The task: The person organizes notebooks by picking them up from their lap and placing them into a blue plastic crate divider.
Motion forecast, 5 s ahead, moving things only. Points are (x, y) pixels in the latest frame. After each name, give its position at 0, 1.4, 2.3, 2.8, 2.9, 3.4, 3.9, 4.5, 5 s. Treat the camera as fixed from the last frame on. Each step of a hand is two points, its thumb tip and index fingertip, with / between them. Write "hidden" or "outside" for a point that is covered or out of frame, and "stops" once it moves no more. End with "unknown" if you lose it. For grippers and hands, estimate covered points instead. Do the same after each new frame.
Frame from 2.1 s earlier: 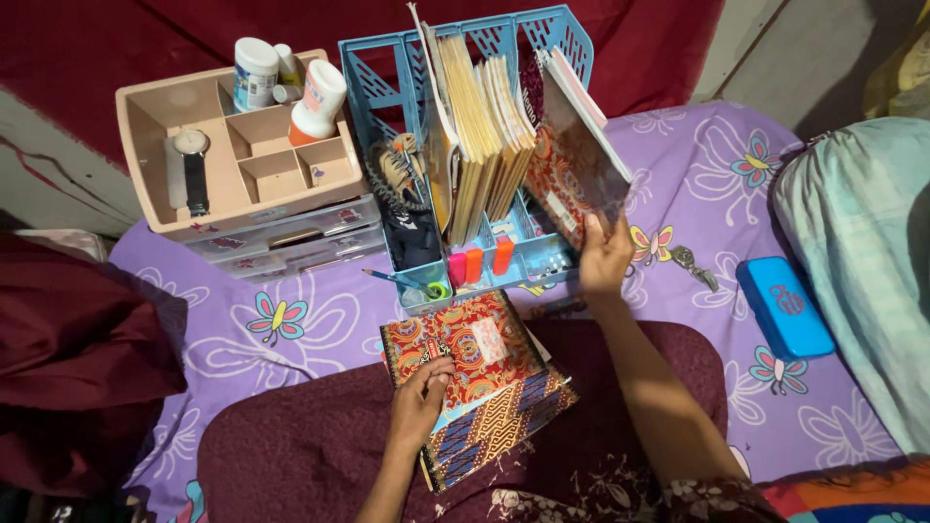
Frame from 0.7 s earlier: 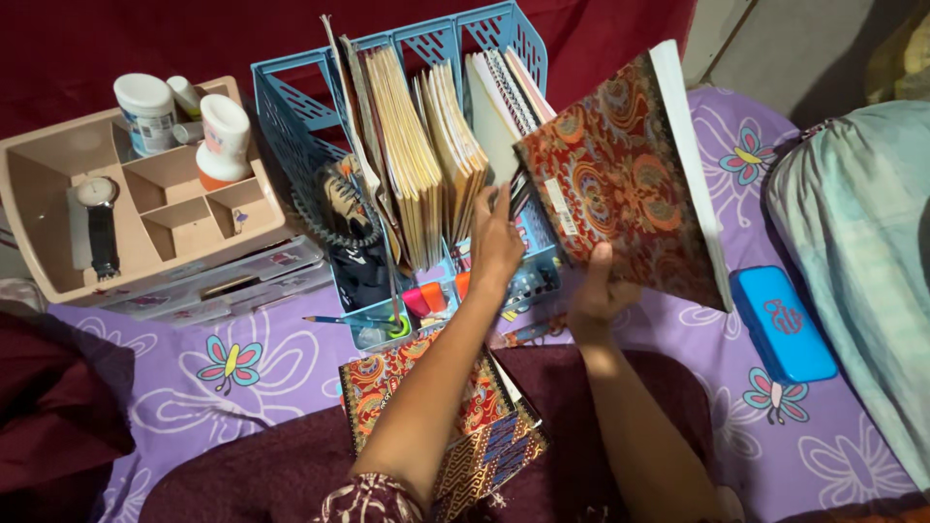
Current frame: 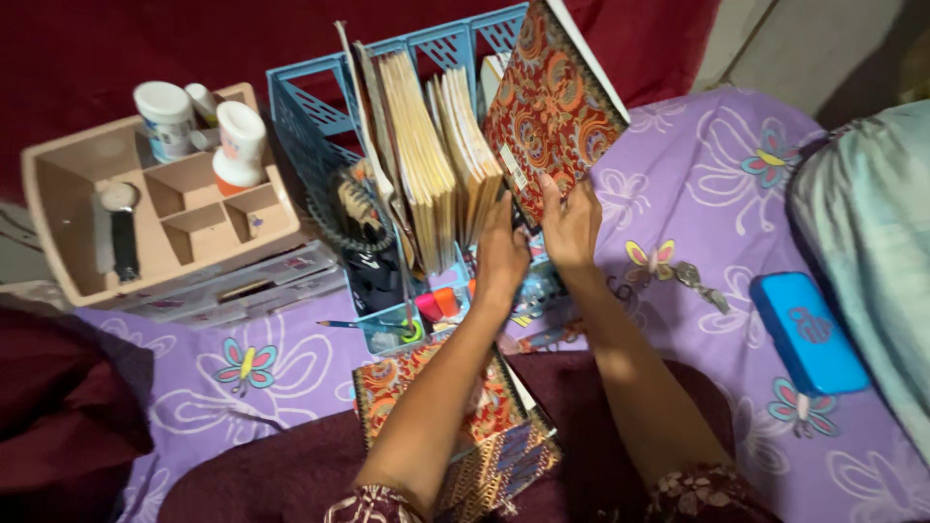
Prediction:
red floral batik notebook: (552, 113) (533, 126) (532, 130) (523, 136) (519, 138) (520, 139) (503, 149) stops
left hand: (513, 231)/(510, 192) (530, 237)/(525, 193) (535, 239)/(521, 187) (533, 243)/(523, 189) (535, 237)/(519, 188) (532, 240)/(521, 190) (518, 266)/(521, 224) (437, 405)/(440, 382) (434, 409)/(439, 390)
right hand: (552, 179)/(560, 181) (540, 188)/(549, 184) (552, 181)/(562, 186) (541, 188)/(548, 189) (533, 193)/(542, 195) (527, 194)/(540, 206) (533, 228)/(532, 225) (464, 481)/(450, 438) (463, 506)/(443, 452)

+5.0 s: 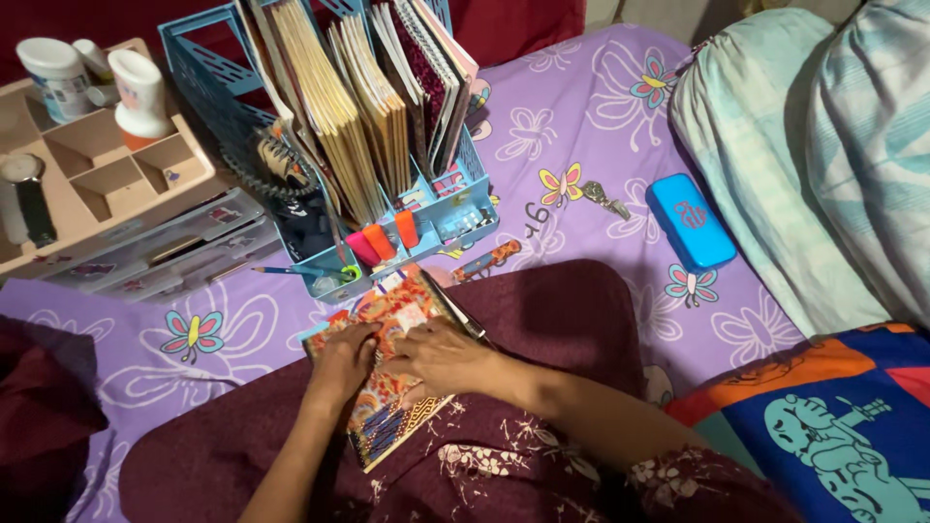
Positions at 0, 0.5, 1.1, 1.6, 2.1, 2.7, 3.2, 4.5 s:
red floral batik notebook: (387, 341) (393, 336) (456, 241) (451, 247) (485, 60) (574, 27) (455, 47) (426, 67)
left hand: (373, 342)/(377, 325) (362, 338)/(368, 322) (360, 290)/(352, 259) (401, 299)/(386, 272) (395, 139)/(367, 105) (457, 150)/(432, 113) (445, 155)/(422, 115) (456, 144)/(423, 118)
right hand: (407, 412)/(384, 371) (411, 368)/(402, 364) (524, 242)/(512, 236) (522, 243)/(508, 246) (505, 106)/(505, 73) (575, 93)/(595, 57) (469, 96)/(471, 79) (454, 110)/(468, 85)

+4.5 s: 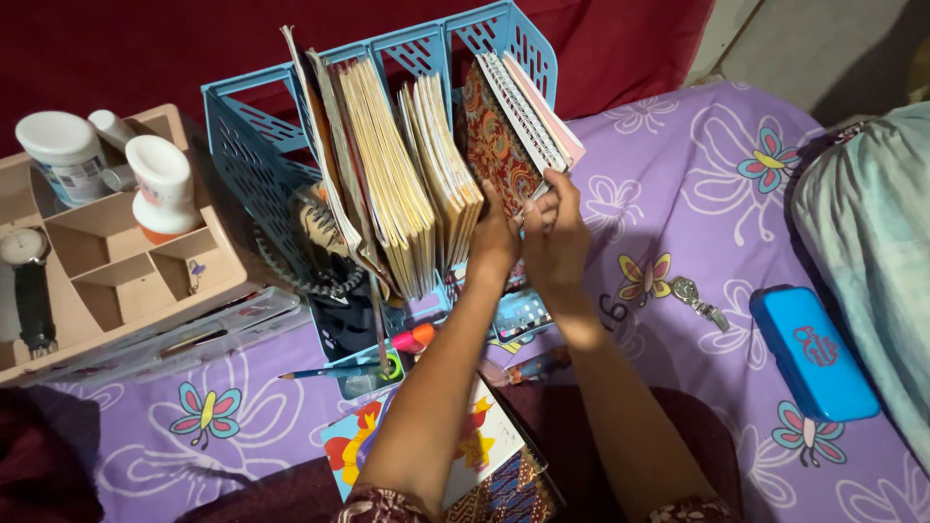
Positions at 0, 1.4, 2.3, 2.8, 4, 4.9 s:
red floral batik notebook: (500, 145) (466, 189) (466, 189) (466, 189) hidden hidden
light blue cartoon notebook: (421, 450) (407, 452) (456, 455) (643, 135) (531, 139) (493, 133)
left hand: (518, 217)/(482, 181) (362, 444)/(359, 419) (341, 431)/(343, 408) (468, 369)/(473, 343) (520, 249)/(497, 198) (497, 183)/(489, 174)
right hand: (529, 202)/(551, 173) outside/(392, 487) (503, 471)/(479, 444) (666, 215)/(724, 173) (552, 194)/(572, 171) (524, 201)/(551, 158)

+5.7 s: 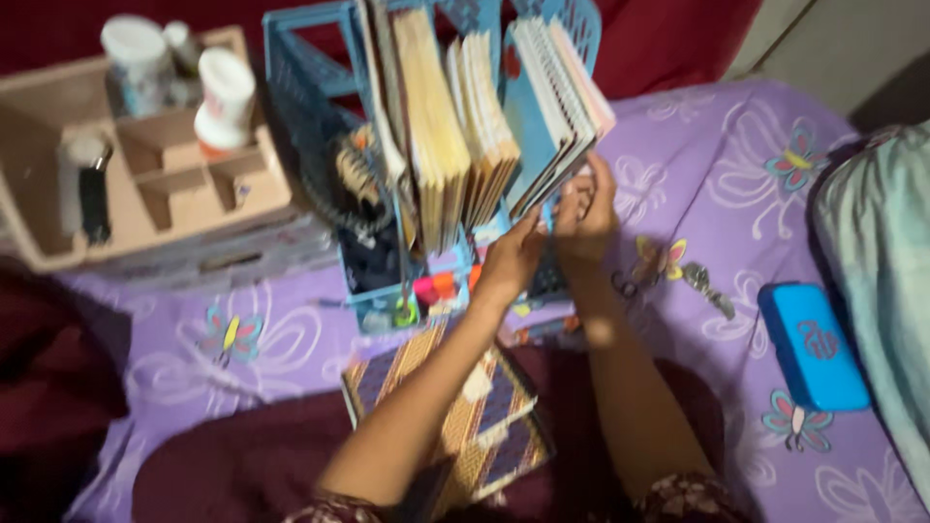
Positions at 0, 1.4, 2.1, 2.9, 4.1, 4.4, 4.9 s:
blue and gold striped batik notebook: (440, 389) (437, 396) (449, 343) (477, 358) (628, 265) (620, 200) (604, 167)
left hand: (536, 228)/(527, 209) (371, 394)/(368, 380) (355, 385)/(354, 360) (460, 384)/(413, 306) (435, 344)/(430, 322) stops
right hand: (571, 187)/(592, 154) (477, 363)/(464, 348) (545, 321)/(538, 294) (538, 326)/(515, 323) (641, 322)/(629, 315) (644, 252)/(638, 258) (626, 219)/(632, 218)

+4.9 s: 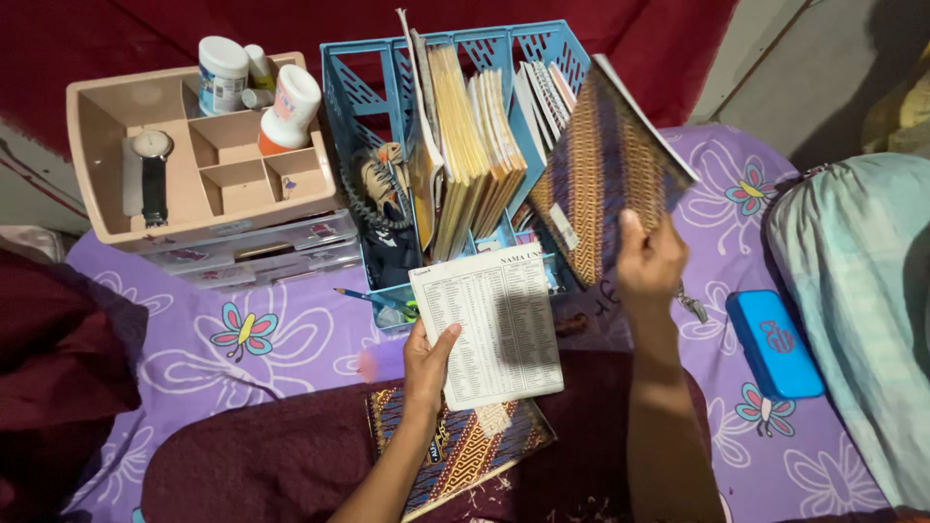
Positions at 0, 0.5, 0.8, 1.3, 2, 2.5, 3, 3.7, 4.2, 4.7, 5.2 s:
blue and gold striped batik notebook: (607, 174) (601, 185) (562, 145) (546, 136) (536, 141) (535, 142) (534, 151) stops
white printed paper booklet: (487, 325) (490, 326) (490, 326) (492, 328) (496, 330) (496, 330) (492, 294) (509, 306) (623, 200) (564, 171) (540, 143)
left hand: (456, 327)/(452, 311) (461, 328)/(456, 311) (460, 328)/(456, 311) (462, 329)/(458, 310) (466, 331)/(462, 313) (465, 331)/(462, 313) (459, 307)/(455, 287) (459, 313)/(447, 288) (497, 399)/(499, 375) stops
right hand: (625, 216)/(630, 216) (624, 224)/(628, 234) (577, 180)/(587, 185) (548, 178)/(560, 166) (538, 169)/(553, 170) (544, 172)/(563, 157) (596, 219)/(607, 197) (560, 311)/(549, 294) (627, 257)/(632, 248) (568, 224)/(579, 230) (540, 197)/(551, 190)

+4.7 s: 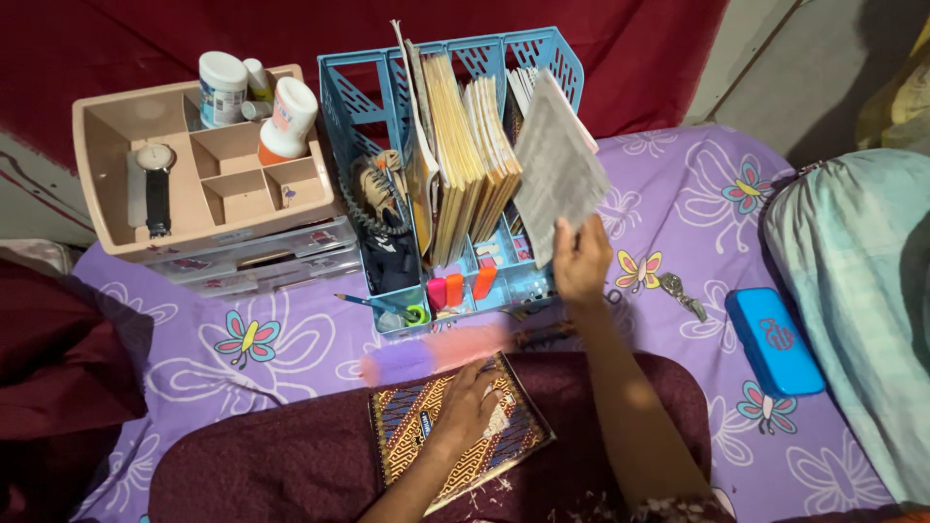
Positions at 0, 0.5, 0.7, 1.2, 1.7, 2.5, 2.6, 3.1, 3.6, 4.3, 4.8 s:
white printed paper booklet: (557, 167) (534, 140) (526, 138) (526, 159) (525, 178) (525, 178) (525, 178) (525, 178) (525, 178) (525, 178) hidden
blue and gold striped batik notebook: (459, 431) (459, 431) (459, 431) (459, 431) (459, 431) (455, 440) (448, 438) (459, 354) (455, 363) (487, 372) (612, 174)
yellow and brown batik notebook: hidden hidden hidden hidden hidden hidden hidden (452, 346) (449, 368) (452, 435) (452, 435)
left hand: (497, 394)/(499, 372) (501, 395)/(501, 372) (501, 395)/(501, 373) (500, 397)/(500, 374) (488, 392)/(489, 372) (409, 399)/(409, 388) (400, 387)/(402, 379) (380, 362)/(376, 345) (378, 364)/(369, 334) (436, 350)/(421, 331) (485, 351)/(497, 327)
right hand: (563, 219)/(575, 225) (536, 194)/(547, 187) (526, 194)/(533, 187) (517, 198)/(526, 191) (521, 219)/(528, 219) (483, 491)/(454, 442) (478, 485)/(453, 446) (501, 390)/(510, 372) (502, 385)/(516, 386) (520, 378)/(515, 359) (608, 239)/(614, 214)

